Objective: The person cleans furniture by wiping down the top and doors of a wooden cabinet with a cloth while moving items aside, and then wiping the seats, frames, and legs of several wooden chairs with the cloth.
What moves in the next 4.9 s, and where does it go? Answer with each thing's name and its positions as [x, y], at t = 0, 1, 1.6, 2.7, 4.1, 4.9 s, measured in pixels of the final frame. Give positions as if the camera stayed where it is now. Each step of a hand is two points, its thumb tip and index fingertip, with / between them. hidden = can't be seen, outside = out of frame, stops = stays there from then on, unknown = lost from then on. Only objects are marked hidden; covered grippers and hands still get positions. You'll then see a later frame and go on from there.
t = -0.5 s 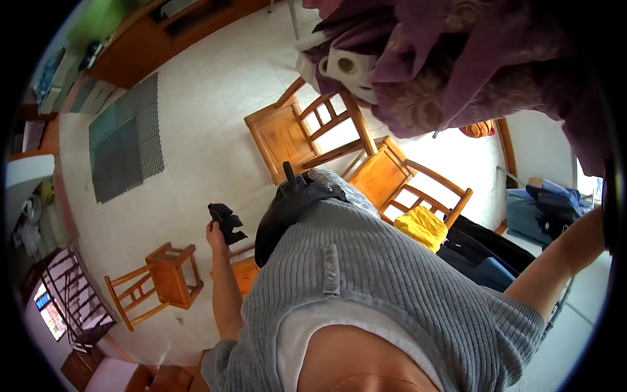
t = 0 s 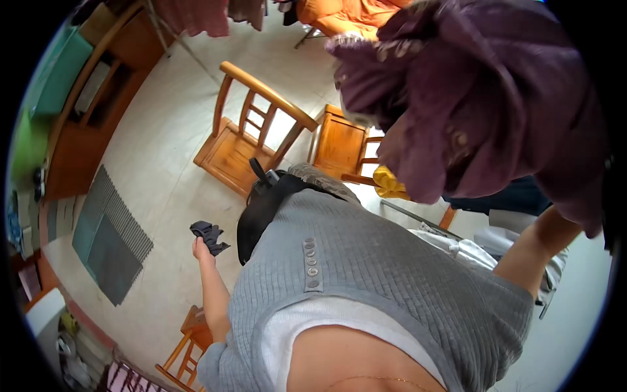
dark grey wiping cloth: [209, 236] [208, 247] [244, 207] [230, 162] [251, 173] [246, 199]
purple patterned fabric bundle: [475, 98] [363, 136] [355, 143] stops
left hand: [201, 236]/[202, 233] [198, 247]/[194, 245] [229, 209]/[228, 214] [233, 156]/[223, 148] [259, 179]/[257, 172] [261, 188]/[258, 186]
right hand: [579, 128]/[573, 116] [362, 167]/[367, 165] [351, 172]/[361, 174] [274, 102]/[277, 85] [278, 109]/[274, 90] [275, 107]/[271, 89]

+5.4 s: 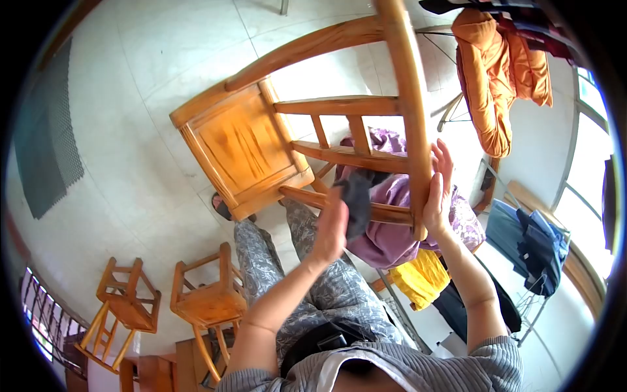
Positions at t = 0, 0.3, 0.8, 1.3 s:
dark grey wiping cloth: [357, 199] [431, 141] [434, 51] [417, 234]
left hand: [349, 200]/[361, 187] [447, 181]/[449, 164] [445, 121]/[442, 105] [395, 251]/[396, 231]
right hand: [439, 171]/[442, 141] [468, 174]/[452, 151] [462, 179]/[453, 164] [432, 191]/[423, 178]

